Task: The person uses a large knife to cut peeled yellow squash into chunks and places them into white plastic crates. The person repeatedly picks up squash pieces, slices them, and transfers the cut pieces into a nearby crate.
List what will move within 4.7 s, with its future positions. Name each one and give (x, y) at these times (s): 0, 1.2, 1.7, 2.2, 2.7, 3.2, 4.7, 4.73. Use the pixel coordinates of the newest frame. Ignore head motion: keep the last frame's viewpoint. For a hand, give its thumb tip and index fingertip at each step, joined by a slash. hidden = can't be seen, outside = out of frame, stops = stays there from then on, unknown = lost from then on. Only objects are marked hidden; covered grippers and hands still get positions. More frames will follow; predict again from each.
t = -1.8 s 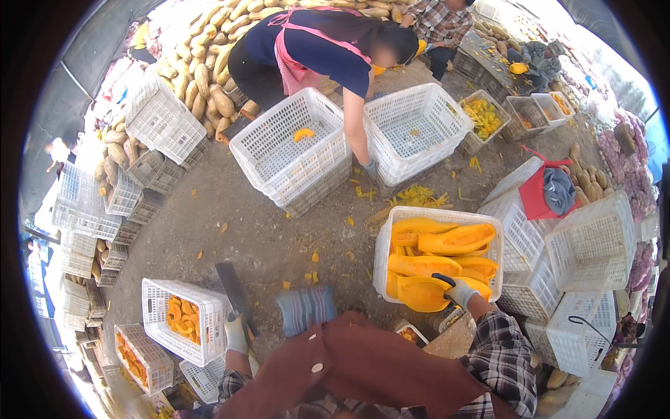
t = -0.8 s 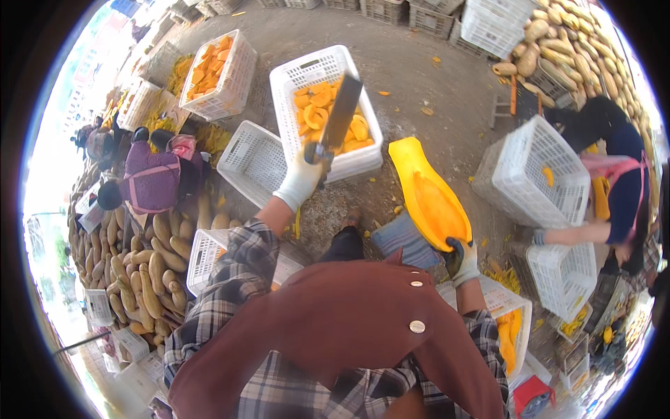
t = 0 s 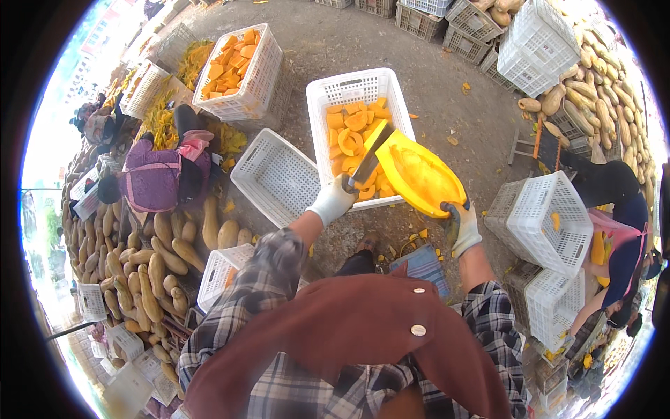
large cleaver knife: (371, 155) (332, 108) (347, 117) (367, 128) (354, 150) (402, 141) (499, 259) (499, 256)
peeled yellow squash half: (421, 176) (422, 156) (419, 145) (404, 149) hidden hidden hidden hidden
left hand: (355, 188)/(349, 180) (337, 166)/(333, 156) (342, 178)/(339, 165) (353, 173)/(352, 164) (346, 178)/(345, 176) (390, 164)/(387, 162) (477, 274)/(479, 270) (475, 272)/(478, 268)
right hand: (442, 205)/(446, 189) (438, 170)/(443, 157) (428, 153)/(432, 140) (417, 153)/(421, 142) (451, 205)/(459, 195) (449, 352)/(451, 353) (456, 411)/(466, 405) (454, 415)/(464, 409)

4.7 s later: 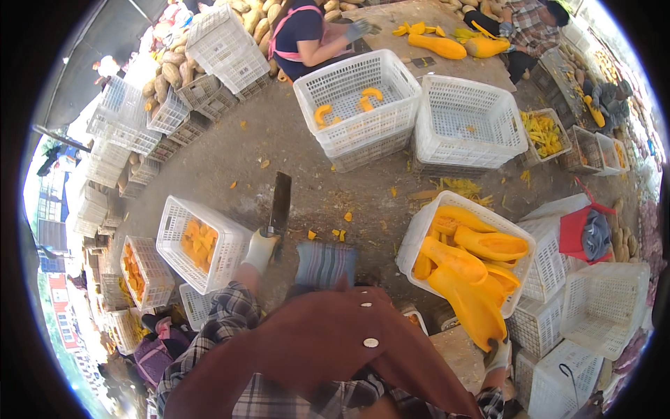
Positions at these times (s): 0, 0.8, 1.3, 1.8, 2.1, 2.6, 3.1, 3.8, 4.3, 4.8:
large cleaver knife: (281, 204) (133, 239) (127, 246) (130, 243) (161, 239) (145, 237) (126, 255) (168, 235) (197, 224) (221, 233)
peeled yellow squash half: (469, 306) (211, 234) (178, 232) (175, 225) (174, 222) (165, 222) (163, 220) hidden hidden hidden
peeled yellow squash half: (454, 261) (454, 261) (454, 261) (454, 261) (454, 261) (454, 261) (454, 261) (454, 261) (442, 282) (442, 286)
left hand: (277, 236)/(274, 232) (161, 271)/(155, 268) (155, 268)/(150, 267) (156, 267)/(152, 266) (173, 261)/(171, 259) (161, 261)/(159, 260) (144, 273)/(143, 272) (180, 254)/(179, 255) (206, 245)/(205, 246) (226, 259)/(224, 259)
right hand: (488, 338)/(499, 320) (256, 239)/(252, 223) (206, 232)/(204, 217) (199, 220)/(195, 204) (195, 220)/(194, 205) (183, 216)/(184, 207) (179, 213)/(179, 208) (374, 244)/(377, 244) (444, 296)/(456, 297) (460, 304)/(466, 295)

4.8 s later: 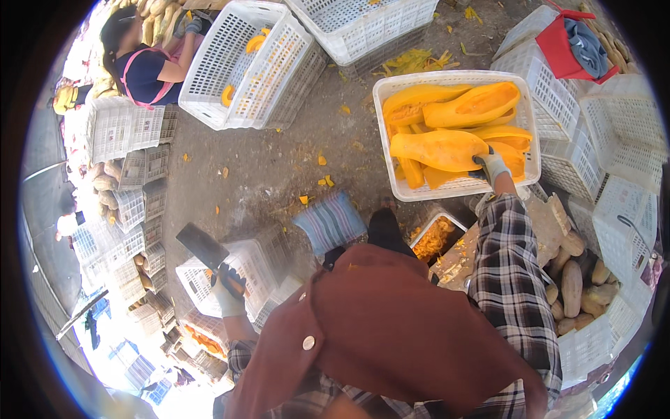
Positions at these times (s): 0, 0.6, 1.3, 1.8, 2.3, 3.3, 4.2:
large cleaver knife: (204, 247) (214, 225) (234, 257) (190, 309) (200, 311) (192, 309) (205, 300)
peeled yellow squash half: (440, 149) (457, 151) (309, 184) (180, 303) (173, 307) (168, 312) hidden
left hand: (224, 265)/(223, 266) (235, 244)/(237, 244) (257, 272)/(255, 271) (212, 323)/(209, 323) (211, 320)/(210, 321) (211, 319)/(209, 317) (217, 298)/(218, 299)
right hand: (473, 156)/(474, 144) (480, 195)/(480, 161) (361, 181)/(358, 153) (197, 275)/(192, 263) (185, 280)/(179, 271) (176, 288)/(174, 279) (351, 167)/(355, 165)

